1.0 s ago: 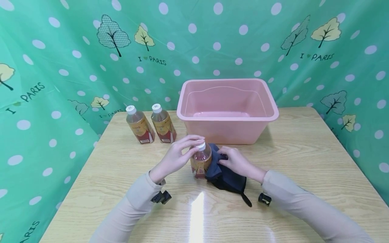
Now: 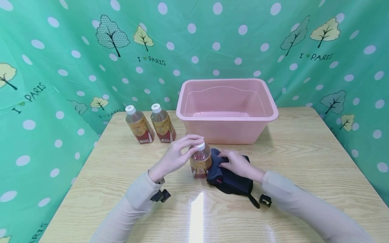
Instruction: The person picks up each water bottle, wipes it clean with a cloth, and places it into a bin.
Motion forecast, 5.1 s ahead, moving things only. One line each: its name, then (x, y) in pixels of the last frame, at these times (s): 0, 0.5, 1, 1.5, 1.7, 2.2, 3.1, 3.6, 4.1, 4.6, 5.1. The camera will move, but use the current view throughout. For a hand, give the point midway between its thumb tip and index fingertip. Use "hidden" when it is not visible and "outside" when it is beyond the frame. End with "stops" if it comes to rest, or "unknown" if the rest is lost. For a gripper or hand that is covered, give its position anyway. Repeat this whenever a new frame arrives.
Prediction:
tea bottle with white cap: (201, 161) (201, 161) (200, 160) (201, 160) (201, 160) (201, 161) (200, 161) (200, 160) (200, 159) (201, 154) (204, 140)
dark cloth: (229, 177) (239, 178) (242, 178) (243, 179) (243, 179) (243, 179) (241, 179) (239, 177) (240, 176) (243, 177) (248, 179)
left hand: (199, 146) (198, 146) (199, 145) (199, 145) (199, 145) (198, 145) (197, 145) (197, 146) (198, 147) (199, 139) (204, 119)
right hand: (216, 162) (231, 163) (237, 164) (238, 164) (238, 164) (238, 164) (236, 164) (235, 164) (236, 163) (241, 163) (246, 164)

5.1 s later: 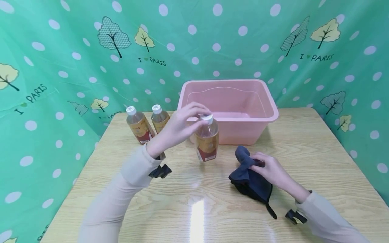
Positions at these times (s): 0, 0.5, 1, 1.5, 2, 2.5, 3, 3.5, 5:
tea bottle with white cap: (207, 140) (217, 120) (233, 96) (242, 85) (248, 92) (250, 101) (251, 108) (252, 110) (252, 112)
dark cloth: (250, 180) (253, 181) (255, 181) (255, 181) (257, 181) stops
left hand: (207, 119) (221, 91) (241, 63) (250, 52) (257, 64) (256, 78) (255, 91) (254, 98) (255, 104)
right hand: (248, 165) (250, 167) (252, 167) (253, 166) (254, 166) stops

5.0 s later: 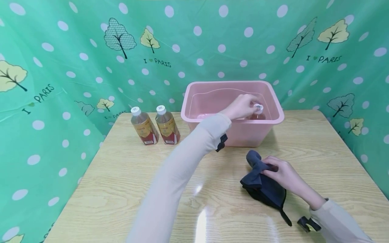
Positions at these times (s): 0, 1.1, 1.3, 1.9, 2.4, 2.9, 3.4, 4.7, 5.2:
tea bottle with white cap: (167, 126) (167, 126) (167, 126) (167, 126) (167, 126) (167, 126) (171, 126) (175, 134) (187, 143)
left hand: (260, 105) (230, 109) (221, 110) (193, 105) (173, 104) (163, 107) (161, 107) (165, 117) (176, 126)

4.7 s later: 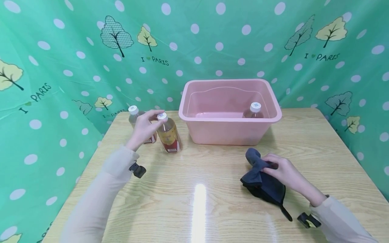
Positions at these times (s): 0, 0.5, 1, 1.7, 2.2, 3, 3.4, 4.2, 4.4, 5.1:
dark cloth: (263, 181) (262, 180) (260, 178) (256, 175) (249, 172) (237, 167) (234, 166) (235, 173) (237, 175) (240, 180)
tea bottle with white cap: (168, 134) (178, 143) (194, 149) (211, 156) (214, 158) stops
left hand: (162, 115) (173, 124) (192, 131) (212, 140) (215, 143) stops
right hand: (259, 167) (259, 166) (257, 165) (253, 161) (247, 158) (235, 153) (231, 152) (228, 158) (229, 160) (227, 165)

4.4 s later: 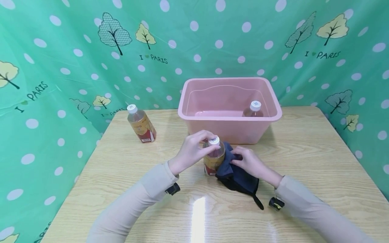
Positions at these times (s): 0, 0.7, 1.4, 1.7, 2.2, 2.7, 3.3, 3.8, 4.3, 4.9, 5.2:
dark cloth: (236, 174) (240, 179) (237, 173) (236, 167) (235, 165) (235, 170) (237, 174) (239, 177) (239, 176) (235, 166) (233, 164)
right hand: (228, 159) (227, 164) (229, 159) (229, 154) (229, 152) (229, 156) (229, 159) (228, 163) (228, 162) (229, 152) (230, 151)

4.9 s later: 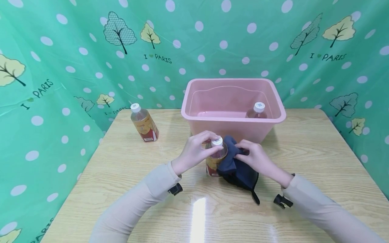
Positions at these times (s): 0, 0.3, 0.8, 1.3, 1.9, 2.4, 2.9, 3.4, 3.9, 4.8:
dark cloth: (237, 167) (236, 165) (236, 169) (237, 174) (241, 178) (241, 179) (244, 178) (250, 181) stops
right hand: (232, 153) (232, 152) (232, 156) (231, 159) (230, 163) (229, 164) (236, 163) (245, 166) stops

